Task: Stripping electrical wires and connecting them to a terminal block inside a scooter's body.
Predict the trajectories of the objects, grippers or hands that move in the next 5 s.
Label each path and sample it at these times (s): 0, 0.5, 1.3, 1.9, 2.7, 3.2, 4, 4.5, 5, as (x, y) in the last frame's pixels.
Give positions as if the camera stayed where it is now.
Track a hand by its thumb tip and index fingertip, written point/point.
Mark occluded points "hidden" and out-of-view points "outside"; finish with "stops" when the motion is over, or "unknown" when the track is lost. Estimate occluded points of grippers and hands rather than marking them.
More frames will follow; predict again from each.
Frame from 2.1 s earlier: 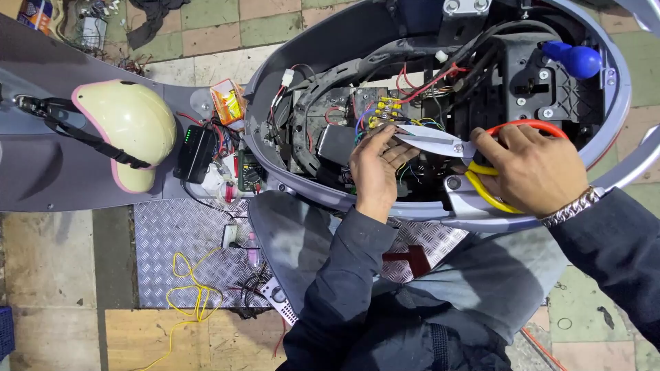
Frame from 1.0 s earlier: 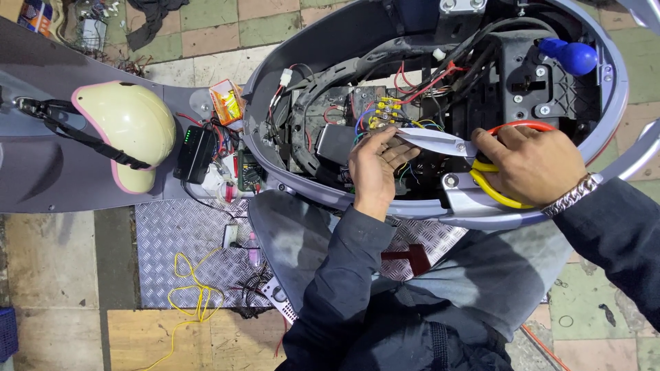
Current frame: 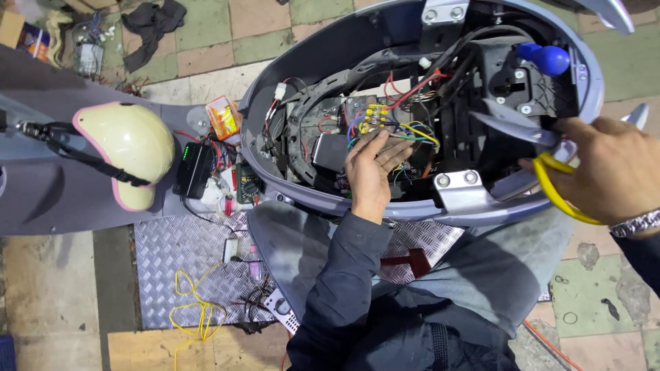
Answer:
large scissors with red and yellow handles: (544, 138) (566, 122) (579, 127) stops
left hand: (385, 134)/(392, 132) (388, 135)/(391, 130) (399, 138)/(397, 134) (367, 142)/(368, 146) (390, 138)/(391, 139) (337, 153)/(338, 156) (386, 271)/(382, 269) (383, 280)/(379, 277) (405, 245)/(395, 242)
right hand: (525, 162)/(556, 131) (545, 158)/(591, 124) (403, 143)/(404, 142) (405, 141)/(408, 144) (407, 143)/(411, 142) (419, 146)/(418, 144) (516, 253)/(501, 240) (472, 287)/(476, 281) (476, 328)/(477, 310)

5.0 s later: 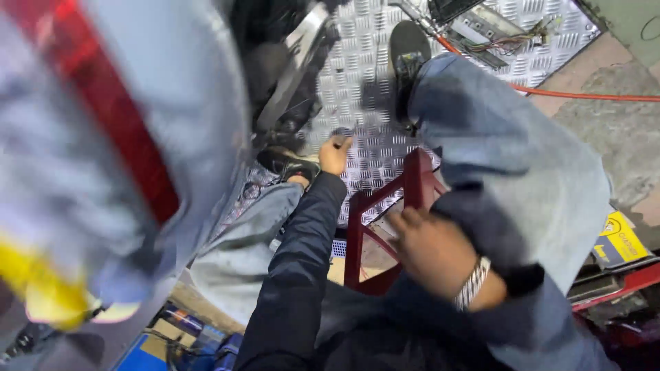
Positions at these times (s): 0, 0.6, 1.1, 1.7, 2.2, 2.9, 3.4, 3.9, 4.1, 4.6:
large scissors with red and yellow handles: (36, 278) (36, 278) (36, 278) (94, 215) (332, 364) outside (318, 361) (328, 355) (319, 367) (315, 355)
short wire piece with red tip: hidden hidden hidden (197, 359) outside outside outside outside stops
left hand: (351, 139)/(344, 141) (346, 117)/(337, 112) (318, 196)/(317, 186) (198, 366)/(197, 358) outside outside outside outside stops
right hand: (395, 246)/(389, 223) (385, 236)/(377, 214) (262, 340)/(251, 328) (136, 216)/(58, 195) outside/(328, 357) outside/(315, 366) outside/(320, 350) (326, 365)/(331, 363) outside (310, 368)/(315, 348)

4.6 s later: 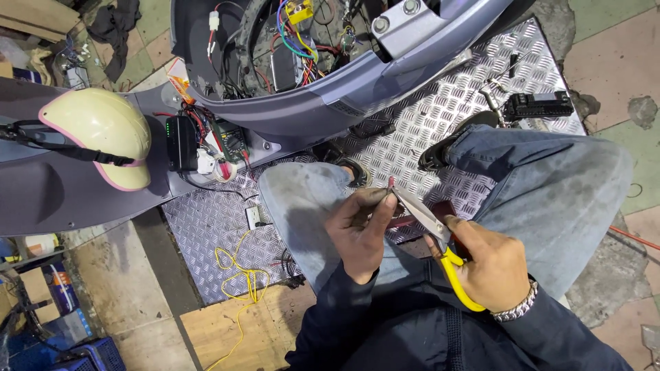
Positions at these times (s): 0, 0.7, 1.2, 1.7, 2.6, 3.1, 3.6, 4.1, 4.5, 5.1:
large scissors with red and yellow handles: (439, 232) (430, 239) (437, 238) (434, 238) (437, 239) (485, 203) (446, 185) (464, 186) (477, 193) (480, 195)
short wire piece with red tip: (390, 188) (388, 190) (390, 193) (395, 194) (391, 195) (381, 210) (401, 218) (410, 223) stops
left hand: (391, 201)/(387, 198) (389, 201)/(386, 200) (388, 205)/(389, 203) (395, 208)/(392, 205) (386, 205)/(385, 206) (377, 225)/(381, 231) (396, 218)/(395, 239) (398, 225)/(411, 235) (395, 222)/(411, 223) (402, 223)/(409, 222)
right hand: (429, 242)/(447, 222) (426, 252)/(441, 242) (425, 253)/(433, 254) (424, 245)/(437, 233) (424, 251)/(442, 262) (465, 225)/(469, 204) (410, 218)/(416, 197) (415, 222)/(431, 191) (421, 229)/(442, 188) (428, 235)/(446, 188)

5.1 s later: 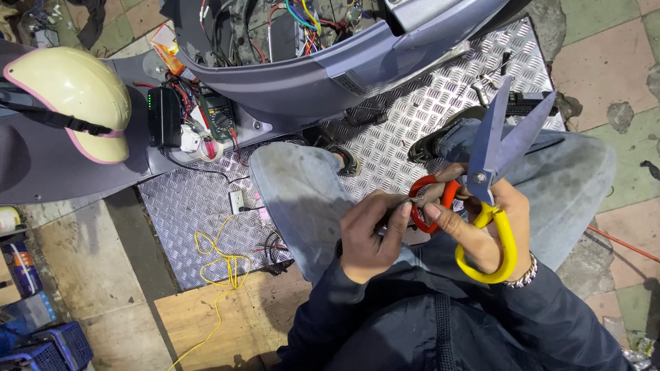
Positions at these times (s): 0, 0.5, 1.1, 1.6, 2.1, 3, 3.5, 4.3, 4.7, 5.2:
large scissors with red and yellow handles: (481, 179) (484, 183) (488, 186) (480, 185) (472, 188) (403, 201) (281, 167) (422, 125) (512, 55) outside
short wire piece with red tip: (415, 202) (417, 204) (419, 210) (418, 210) (415, 212) (366, 224) hidden hidden hidden hidden
left hand: (405, 202)/(412, 202) (406, 202)/(414, 189) (409, 214)/(415, 200) (398, 208)/(414, 211) (402, 210)/(409, 214) (355, 214)/(361, 214) (233, 144)/(237, 145) (375, 145)/(366, 152) (449, 187)/(432, 197) (436, 179)/(438, 172)
right hand: (428, 217)/(447, 170) (428, 218)/(450, 171) (435, 218)/(449, 179) (430, 215)/(444, 174) (430, 217)/(439, 183) (389, 230)/(395, 209) (280, 183)/(294, 177) (405, 167)/(407, 135) (485, 95)/(478, 74) outside

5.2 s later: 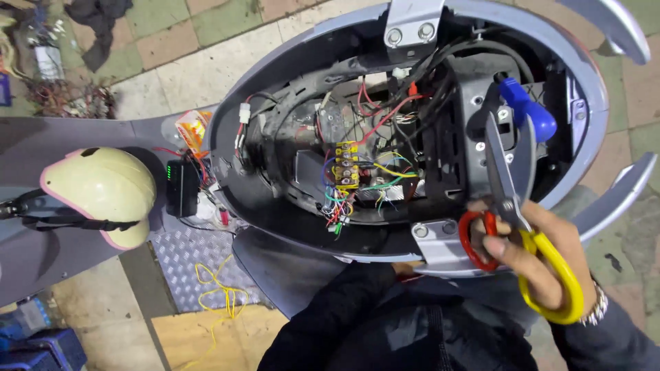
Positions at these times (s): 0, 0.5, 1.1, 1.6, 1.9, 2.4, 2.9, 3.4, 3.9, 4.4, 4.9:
large scissors with red and yellow handles: (509, 207) (445, 217) (404, 154) (368, 145) (367, 139) (394, 130) (412, 150) (440, 158) (420, 201) (418, 201) (421, 189)
green wire: (384, 184) (384, 184) hidden hidden hidden hidden (381, 171) (386, 173) (371, 182) (364, 188) (369, 178)
left hand: (424, 279)/(426, 267) (356, 253)/(352, 253) (368, 187)/(370, 162) (372, 185)/(365, 165) (376, 180)/(369, 157) (375, 174)/(374, 159) (392, 180)/(384, 169) (389, 177)/(386, 166) (376, 189)/(385, 181) (372, 194)/(383, 191) (372, 188)/(380, 184)
right hand: (491, 244)/(480, 215) (437, 254)/(441, 230) (412, 195)/(411, 159) (393, 177)/(375, 140) (383, 176)/(374, 139) (398, 161)/(404, 127) (397, 185)/(408, 150) (424, 191)/(442, 153) (407, 232)/(443, 194) (407, 226)/(437, 191) (433, 215)/(434, 180)

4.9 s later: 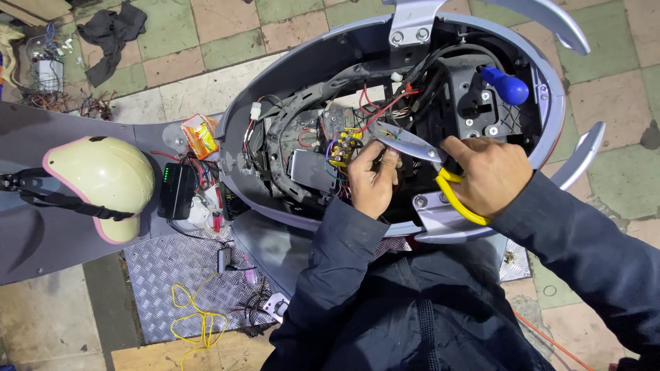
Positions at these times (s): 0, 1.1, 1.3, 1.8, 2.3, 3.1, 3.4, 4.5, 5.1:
large scissors with red and yellow handles: (433, 155) (419, 144) (426, 156) (418, 155) (419, 158) (428, 148) (432, 150) (492, 128) (506, 111)
green wire: (390, 139) (367, 145) (373, 146) (376, 146) (377, 146) (379, 139) (379, 138) (386, 136) (398, 144)
left hand: (392, 150)/(397, 149) (376, 153)/(386, 149) (394, 153)/(388, 156) (399, 145)/(380, 165) (401, 147)/(378, 166) (387, 148)/(395, 133) (395, 151)/(403, 139) (391, 146)/(385, 135) (390, 147)/(387, 133)
right hand: (444, 179)/(444, 146) (446, 152)/(423, 128) (441, 168)/(430, 146) (423, 176)/(419, 150) (422, 177)/(421, 155) (439, 166)/(443, 138) (443, 164)/(444, 140) (503, 157)/(518, 124) (503, 149)/(527, 99)

